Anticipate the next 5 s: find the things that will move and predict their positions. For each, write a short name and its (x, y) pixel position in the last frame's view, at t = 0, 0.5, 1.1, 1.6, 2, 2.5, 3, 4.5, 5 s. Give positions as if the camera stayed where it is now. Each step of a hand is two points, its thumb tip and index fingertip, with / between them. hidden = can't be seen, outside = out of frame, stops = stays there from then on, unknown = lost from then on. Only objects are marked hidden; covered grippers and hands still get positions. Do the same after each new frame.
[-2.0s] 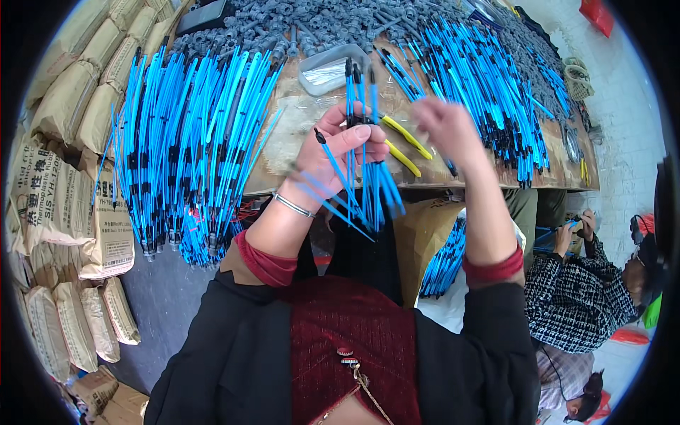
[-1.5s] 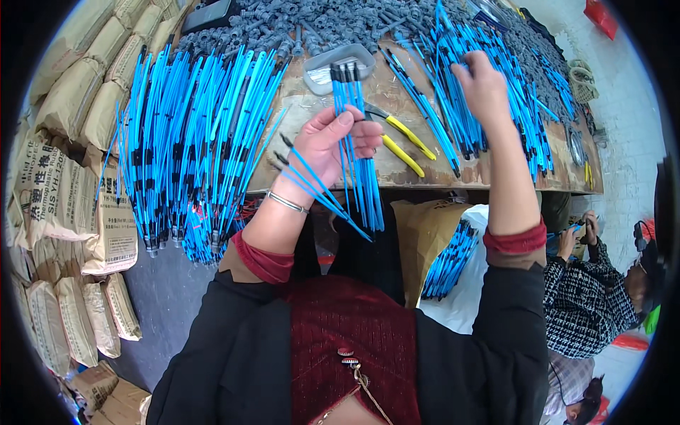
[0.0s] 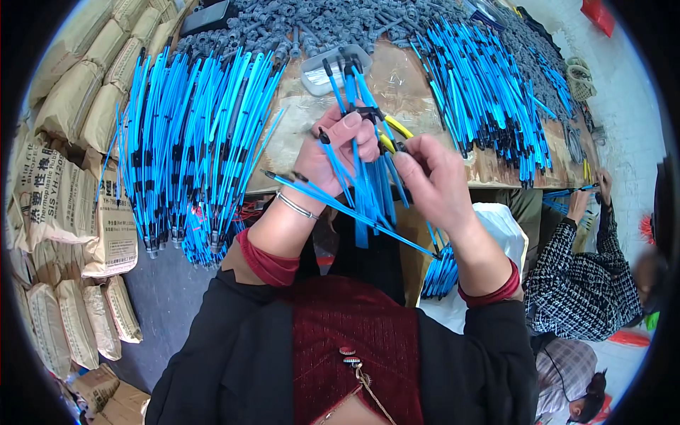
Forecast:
bundle of blue umbrella ribs: (361, 159) (362, 154) (346, 158) (361, 148) (359, 141) (354, 152) (342, 155) (377, 153) (368, 212)
left hand: (344, 122)/(356, 107) (357, 142)/(370, 131) (341, 119)/(353, 112) (348, 120)/(360, 109) (348, 123)/(359, 111) (359, 129)/(371, 122) (335, 119)/(345, 112) (391, 134)/(390, 122) (383, 206)/(387, 186)
right hand: (395, 159)/(405, 157) (422, 83)/(427, 79) (474, 89)/(477, 72) (396, 162)/(399, 144) (473, 62)/(480, 64) (469, 69)/(475, 69) (493, 59)/(497, 60) (418, 181)/(433, 185) (495, 67)/(500, 69)

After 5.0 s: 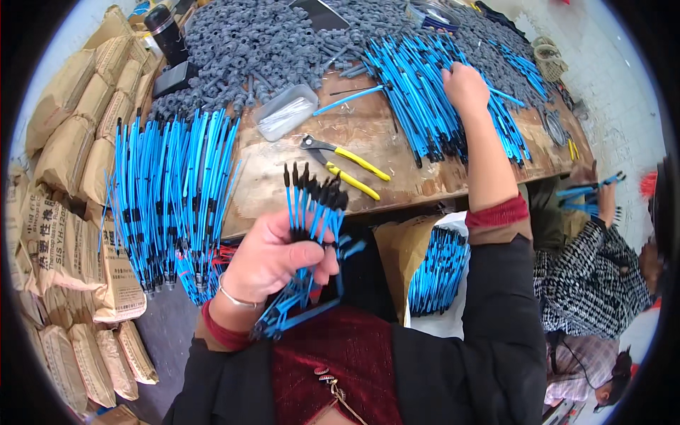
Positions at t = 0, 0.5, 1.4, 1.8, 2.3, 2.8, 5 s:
bundle of blue umbrella ribs: (305, 244) (290, 216) (279, 238) (285, 250) (284, 231) stops
yellow-handled pliers: (342, 165) (342, 165) (342, 165) (342, 165) (347, 146) hidden (352, 154)
left hand: (316, 238)/(322, 218) (297, 207)/(303, 190) (291, 220)/(293, 203) (293, 237)/(300, 226) (290, 217)/(295, 208) (295, 222)/(298, 205) (292, 217)/(294, 201)
right hand: (445, 70)/(452, 71) (339, 137)/(334, 130) (277, 202)/(283, 193) (266, 219)/(256, 192) (352, 154)/(352, 130) (289, 103)/(288, 102) (313, 175)/(297, 168)

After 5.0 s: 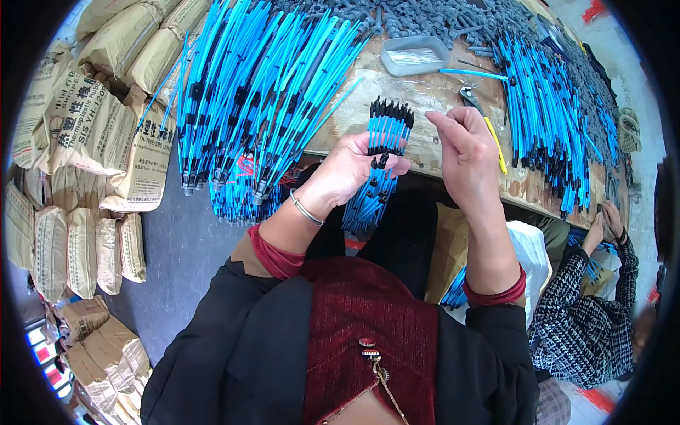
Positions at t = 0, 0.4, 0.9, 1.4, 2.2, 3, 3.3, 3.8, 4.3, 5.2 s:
bundle of blue umbrella ribs: (380, 168) (381, 169) (382, 170) (383, 169) (384, 168) (382, 170) (381, 169) (382, 172) (379, 177) (387, 186)
thin metal pin: (421, 113) (421, 113) (420, 110) (419, 109) (410, 110) (403, 110) (400, 113) (398, 115) (394, 135) (387, 166)
left hand: (398, 160)/(402, 144) (397, 161)/(403, 145) (397, 161)/(403, 147) (399, 161)/(405, 148) (398, 161)/(406, 151) (395, 166)/(405, 157) (394, 167)/(404, 157) (393, 171)/(404, 161) (395, 182)/(404, 175) (401, 186)/(414, 177)
right hand: (444, 128)/(433, 114) (442, 128)/(432, 114) (442, 122)/(431, 110) (441, 122)/(430, 111) (430, 122)/(421, 112) (426, 123)/(419, 112) (425, 122)/(418, 112) (423, 125)/(416, 114) (451, 73)/(454, 47) (456, 158)/(453, 148)

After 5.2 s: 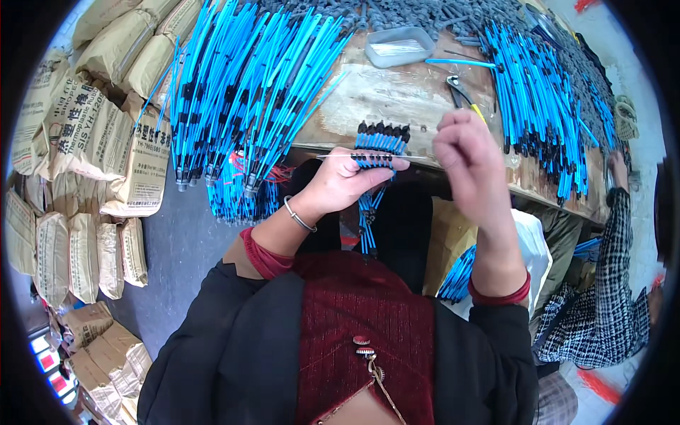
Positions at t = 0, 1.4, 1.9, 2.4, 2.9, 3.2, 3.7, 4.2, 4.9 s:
thin metal pin: hidden (424, 134) (419, 130) (414, 130) (413, 128) (412, 128) (402, 127) (394, 130) (382, 134)
right hand: (440, 141)/(436, 131) (447, 150)/(440, 137) (448, 150)/(437, 132) (436, 141)/(431, 131) (437, 136)/(430, 126) (433, 139)/(427, 128) (424, 138)/(419, 127) (415, 143)/(409, 128) (400, 153)/(394, 127)

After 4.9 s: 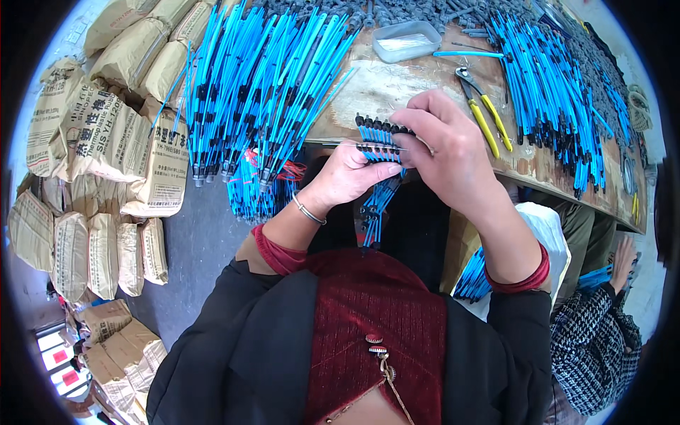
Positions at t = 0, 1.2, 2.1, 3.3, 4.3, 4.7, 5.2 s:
bundle of blue umbrella ribs: (382, 170) (362, 134) (384, 200) (388, 197) (383, 189) stops
thin metal pin: (376, 148) hidden (367, 272) (374, 268) (363, 252) (363, 249) (359, 245)
thin metal pin: (387, 124) hidden (382, 232) (389, 228) (378, 214) (379, 212) (376, 208)
left hand: (397, 168)/(409, 158) (380, 141)/(399, 131) (367, 218)/(386, 207) (376, 218)/(397, 209) (376, 217)/(387, 206) (369, 218)/(385, 206) (353, 217)/(394, 197)
right hand: (407, 142)/(397, 116) (471, 67)/(471, 51) (442, 60)/(439, 50) (445, 138)/(441, 131) (428, 121)/(427, 116) (431, 120)/(429, 114) (426, 117)/(414, 106)

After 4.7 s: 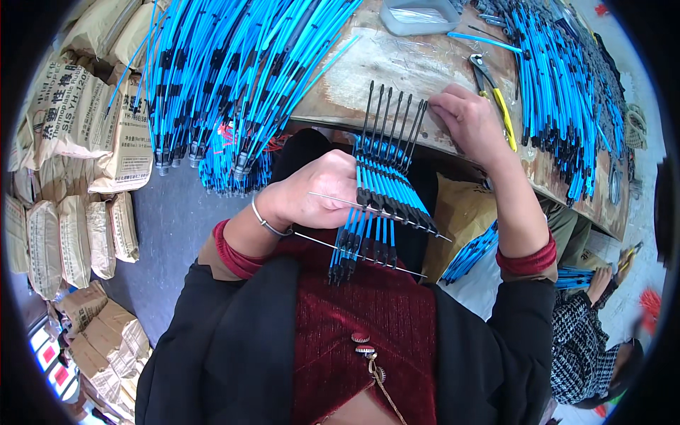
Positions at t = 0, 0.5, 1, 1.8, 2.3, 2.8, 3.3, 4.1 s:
bundle of blue umbrella ribs: (384, 185) (383, 184) (387, 184) (388, 180) (389, 180) (386, 174) (383, 170) (379, 165)
thin metal pin: (359, 256) (358, 254) (365, 252) (369, 247) (368, 247) (366, 235) (365, 230) (363, 222)
thin metal pin: (379, 214) (378, 212) (385, 213) (389, 205) (389, 207) (385, 195) (384, 186) (383, 178)
left hand: (368, 222)/(385, 206) (356, 228)/(396, 196) (365, 225)/(391, 201) (370, 210)/(392, 207) (375, 212)/(397, 210) (373, 208)/(400, 205) (374, 207)/(399, 200) (373, 203)/(396, 195)
right hand: (437, 106)/(436, 100) (433, 103)/(420, 88) (455, 122)/(440, 112) (451, 114)/(438, 106) (447, 113)/(428, 103) (447, 112)/(433, 104) (445, 108)/(431, 101) (443, 105)/(428, 98)

